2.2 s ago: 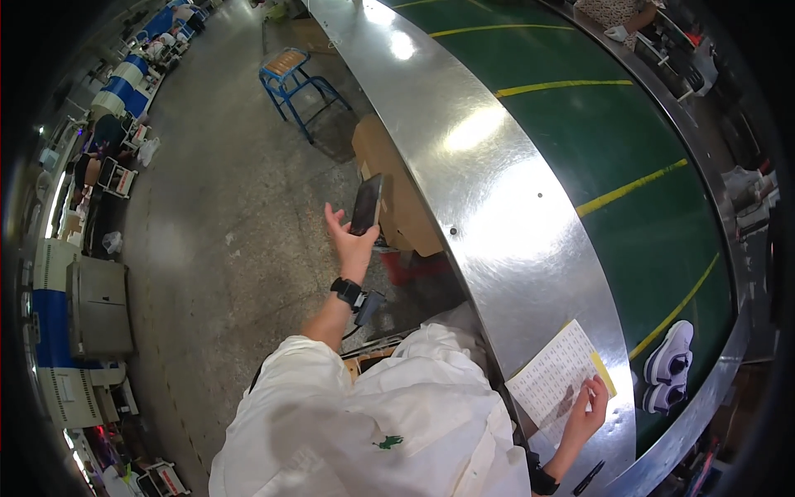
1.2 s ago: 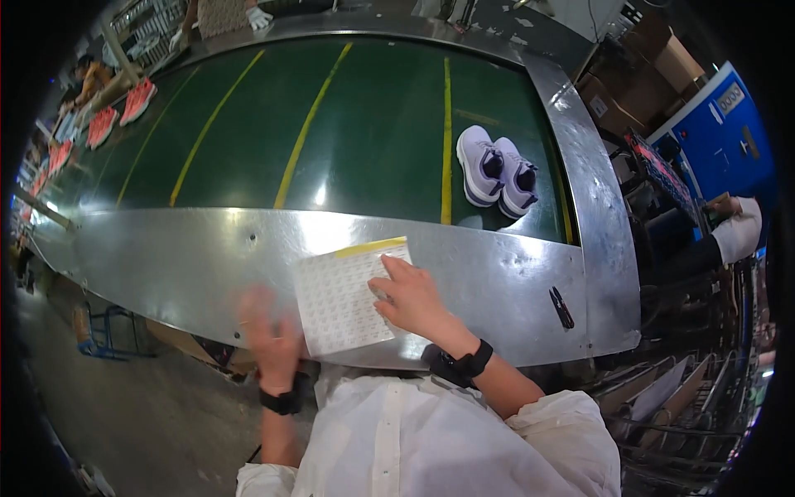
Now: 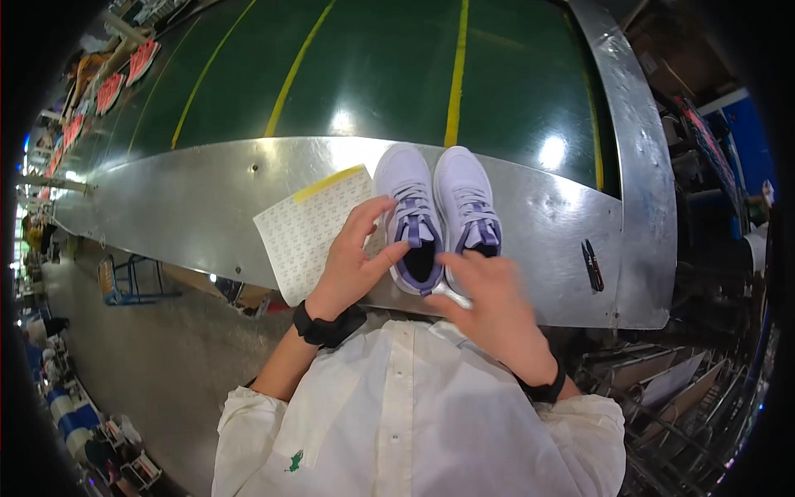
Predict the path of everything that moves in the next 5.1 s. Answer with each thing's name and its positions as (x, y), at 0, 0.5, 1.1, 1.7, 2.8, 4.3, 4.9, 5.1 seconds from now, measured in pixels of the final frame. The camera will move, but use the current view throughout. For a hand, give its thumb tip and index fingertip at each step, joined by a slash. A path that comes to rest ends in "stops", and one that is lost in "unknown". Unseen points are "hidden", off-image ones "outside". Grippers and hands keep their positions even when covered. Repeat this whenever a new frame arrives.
black and red thread snips: (593, 266) (593, 266) (593, 266) (590, 256) (500, 245) (500, 252) (553, 258) (554, 261)
lavender sneaker: (407, 216) (407, 222) (412, 223) (403, 191) (403, 191) (403, 191) (403, 191) (411, 223)
lavender sneaker: (467, 209) (466, 224) (471, 225) (467, 215) (466, 208) (465, 212) (468, 221) (467, 221)
left hand: (404, 247)/(391, 203) (410, 268)/(387, 219) (417, 272)/(391, 222) (460, 265)/(457, 229) (458, 252)/(451, 232) (458, 254)/(451, 232) (402, 280)/(369, 212) (422, 276)/(394, 220)
right hand: (436, 293)/(448, 268) (504, 260)/(512, 244) (498, 270)/(492, 248) (589, 259)/(593, 258) (495, 244)/(508, 243) (489, 247)/(503, 242) (535, 261)/(550, 236) (478, 276)/(497, 236)

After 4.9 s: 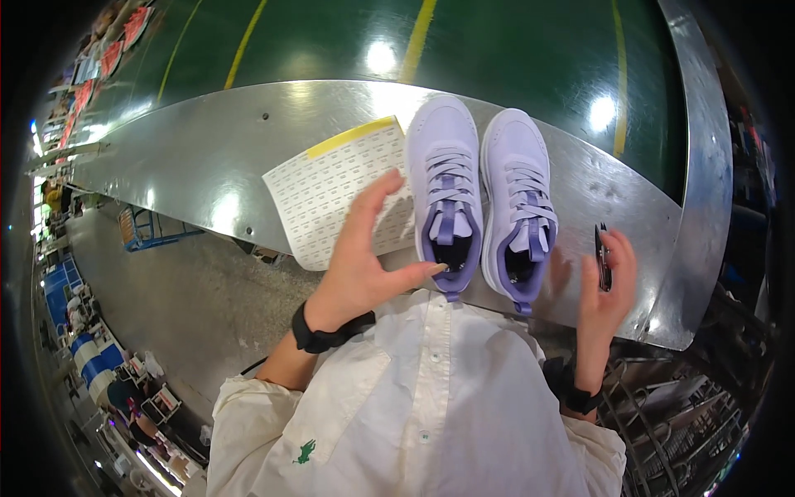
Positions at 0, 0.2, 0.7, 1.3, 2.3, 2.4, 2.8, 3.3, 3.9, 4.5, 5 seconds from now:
white sticker sheet with yellow strip: (335, 193) (335, 193) (363, 189) (364, 217) (360, 163) stops
lavender sneaker: (446, 194) (448, 194) (462, 182) (504, 150) (504, 150) (504, 150) (509, 143) (497, 144) (498, 141) (496, 140) (504, 145)
lavender sneaker: (518, 206) (517, 204) (531, 178) (572, 161) stops
left hand: (430, 264)/(396, 179) (453, 260)/(428, 189) (284, 166)/(277, 153) (302, 176)/(303, 170) (325, 120)/(311, 93) (386, 129)/(382, 83) (507, 170)/(533, 127) (515, 146)/(496, 74) (497, 183)/(471, 97) (488, 198)/(463, 114) (496, 187)/(477, 108)
right hand: (583, 260)/(606, 234) (518, 272)/(549, 229) (470, 276)/(485, 239) (367, 170)/(337, 150) (506, 189)/(512, 185) (493, 186)/(500, 176) (523, 204)/(528, 198) (513, 173)/(513, 173) (514, 186)/(521, 182) (495, 200)/(510, 193) (505, 193)/(513, 188)

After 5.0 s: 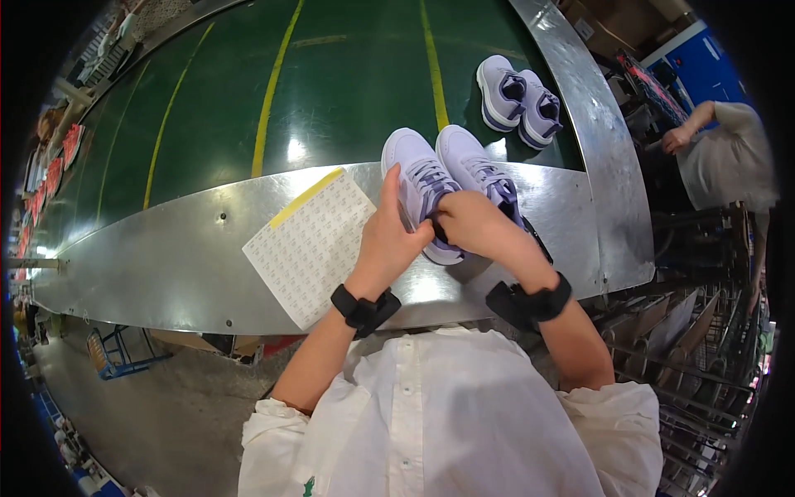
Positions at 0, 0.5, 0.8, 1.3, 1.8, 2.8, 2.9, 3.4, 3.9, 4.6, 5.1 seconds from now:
white sticker sheet with yellow strip: (311, 246) (311, 246) (311, 246) (324, 245) (344, 251) (344, 251) (344, 251) (344, 251) (360, 256) (344, 281) (347, 285)
lavender sneaker: (420, 189) (421, 196) (419, 199) (415, 157) (370, 15) (351, 4) stops
lavender sneaker: (478, 174) (475, 178) (473, 179) (466, 171) outside (318, 13) stops
lavender sneaker: (501, 93) (501, 93) (501, 93) (501, 93) (501, 93) (468, 85) (467, 83) (476, 120) (441, 191) (424, 210) (424, 210)
lavender sneaker: (538, 109) (538, 109) (538, 109) (538, 109) (538, 109) (505, 83) (502, 81) (492, 97) (484, 166) (481, 180) (481, 180)
left hand: (425, 222)/(390, 167) (394, 249)/(360, 199) (363, 275)/(340, 235) (346, 280)/(343, 260) (358, 296)/(356, 279) (364, 285)/(363, 266) (373, 283)/(373, 265) (389, 280)/(385, 267) (349, 266)/(343, 250) (298, 243)/(297, 241) (295, 240)/(293, 241)
right hand: (433, 224)/(438, 218) (444, 262)/(451, 245) (450, 266)/(453, 246) (438, 195)/(457, 174) outside (478, 122)/(492, 94) (470, 116)/(483, 88) (491, 133)/(499, 114) (481, 241)/(485, 212) (324, 224)/(310, 217) (324, 232)/(316, 225)

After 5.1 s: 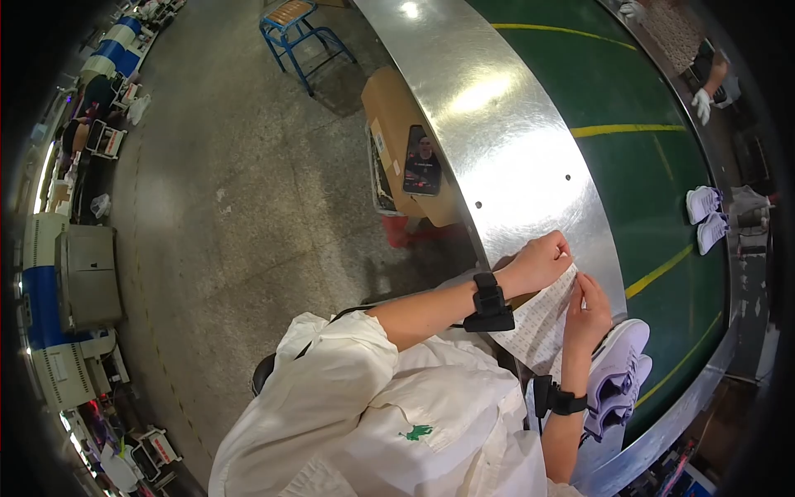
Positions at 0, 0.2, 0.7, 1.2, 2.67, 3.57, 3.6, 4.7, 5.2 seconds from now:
white sticker sheet with yellow strip: (542, 317) (545, 318) (560, 306) stops
black and red thread snips: hidden hidden hidden hidden hidden hidden hidden (585, 436) (617, 414)
left hand: (567, 258)/(562, 254) (567, 259)/(562, 253) (591, 310)/(601, 300) (600, 379)/(621, 352) (596, 370)/(613, 338) (598, 376)/(620, 341) (598, 374)/(619, 340) (589, 367)/(608, 353) (573, 370)/(603, 371)
right hand: (578, 284)/(583, 276) (586, 284)/(589, 281) (626, 420)/(633, 411) (605, 402)/(604, 402) (597, 384)/(595, 386) (595, 377)/(599, 380) (596, 376)/(599, 379) (570, 438)/(570, 447) (603, 410)/(608, 409)

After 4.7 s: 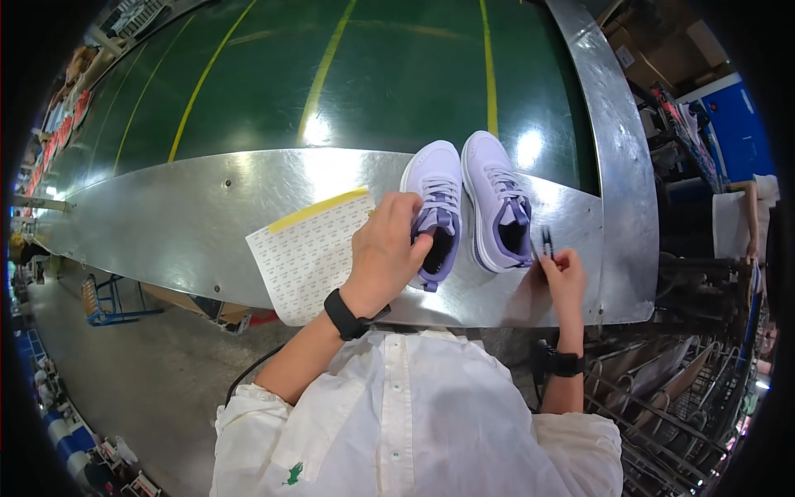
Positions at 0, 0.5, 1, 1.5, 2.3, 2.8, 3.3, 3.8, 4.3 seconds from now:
black and red thread snips: (547, 244) (478, 245) (466, 249) (485, 247) (532, 243) (511, 236) (522, 231) (534, 248) (535, 250)
lavender sneaker: (431, 211) (440, 218) (444, 218) (440, 217) (409, 228) (408, 232) (407, 229) outside outside
lavender sneaker: (497, 200) (497, 200) (497, 200) (497, 200) (497, 200) (497, 200) (497, 200) (497, 200) (482, 226)
left hand: (425, 233)/(416, 205) (414, 256)/(421, 230) (418, 265)/(420, 240) (416, 261)/(419, 237) (409, 238)/(403, 214) (410, 238)/(404, 214) (410, 239)/(403, 211) (353, 247)/(361, 236) (327, 263)/(339, 253)
right hand: (543, 257)/(554, 260) (472, 251)/(482, 239) (458, 258)/(475, 244) (466, 250)/(474, 241) (519, 249)/(524, 236) (499, 243)/(508, 231) (514, 234)/(516, 227) (537, 256)/(543, 241) (491, 293)/(492, 266)

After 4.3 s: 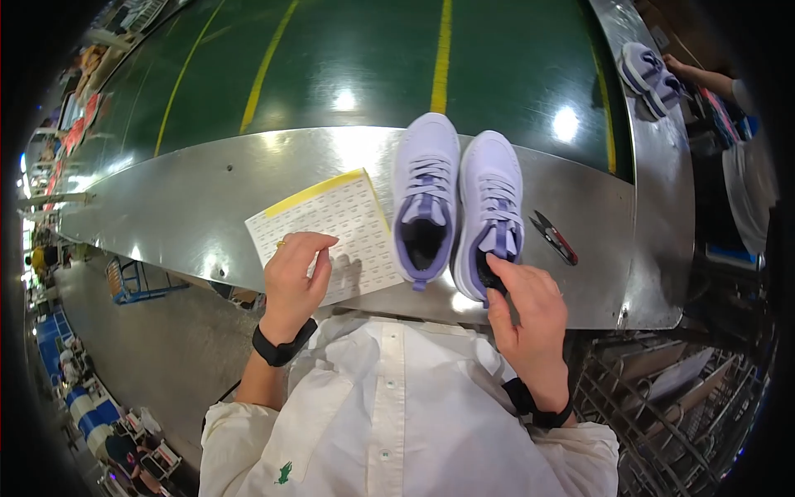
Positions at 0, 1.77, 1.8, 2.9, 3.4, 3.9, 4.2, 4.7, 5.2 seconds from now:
white sticker sheet with yellow strip: (328, 239) (328, 239) (328, 239) (328, 239) (328, 239) (335, 228) (332, 245) (361, 234) (353, 238)
lavender sneaker: (489, 214) outside stops
lavender sneaker: (641, 67) (641, 67) (641, 67) (521, 78) (448, 151) (453, 171) stops
lavender sneaker: (663, 93) hidden hidden (558, 108) (509, 163) (506, 186) stops
left hand: (320, 252)/(331, 242) (356, 291)/(360, 270) (354, 297)/(360, 277) (327, 266)/(327, 244) (342, 252)/(340, 231) (313, 236)/(318, 228) (271, 223)/(265, 214) (304, 184)/(299, 176) (294, 188)/(286, 177)
right hand: (494, 294)/(495, 264) (590, 17)/(592, 7) (600, 29)/(603, 16) (509, 127)/(514, 92) (463, 213)/(489, 181) (316, 178)/(306, 167) (328, 188)/(318, 180) (336, 173)/(329, 164) (319, 190)/(315, 182)

